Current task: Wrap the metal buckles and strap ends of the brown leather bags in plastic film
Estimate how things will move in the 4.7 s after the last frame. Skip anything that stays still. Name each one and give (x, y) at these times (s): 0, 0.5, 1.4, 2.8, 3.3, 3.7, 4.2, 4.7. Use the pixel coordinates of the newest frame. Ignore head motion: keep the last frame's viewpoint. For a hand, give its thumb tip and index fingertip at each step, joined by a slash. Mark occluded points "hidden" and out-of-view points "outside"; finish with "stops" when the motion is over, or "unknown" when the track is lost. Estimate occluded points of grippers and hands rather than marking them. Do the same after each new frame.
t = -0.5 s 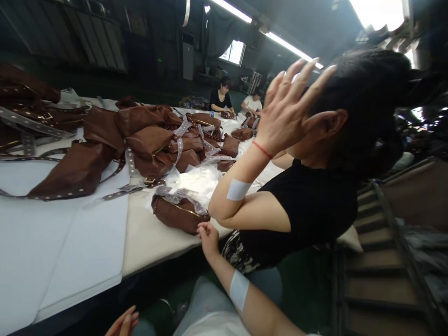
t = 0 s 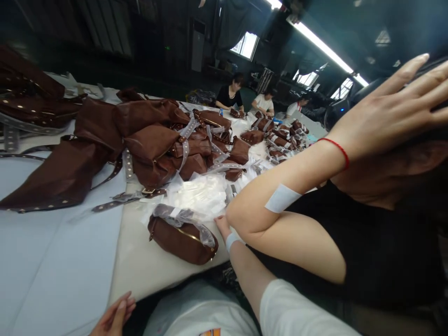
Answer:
small brown leather bag with gold zipper: (182, 238) (182, 238) (176, 236) (199, 225) (166, 232) (138, 237) (135, 243) (137, 242)
small clear plastic film piece: hidden (209, 214) (106, 250) hidden hidden hidden (109, 247) (116, 239)

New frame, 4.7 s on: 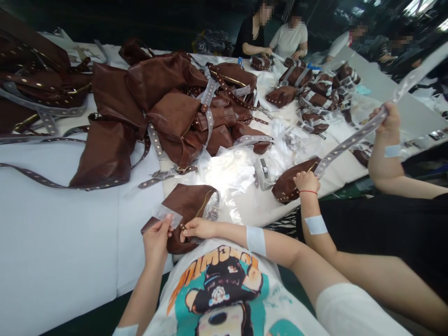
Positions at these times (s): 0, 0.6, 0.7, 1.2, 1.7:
small clear plastic film piece: (168, 217) (177, 220) (178, 226) (188, 224) (186, 233)
left hand: (172, 215)/(172, 222) (188, 230)/(182, 234) (188, 232)/(184, 234) (189, 236)/(181, 222) (192, 234)/(189, 229)
right hand: (180, 236)/(181, 242) (182, 229)/(181, 230) (185, 227)/(183, 228) (189, 235)/(191, 234) (192, 245)/(193, 242)

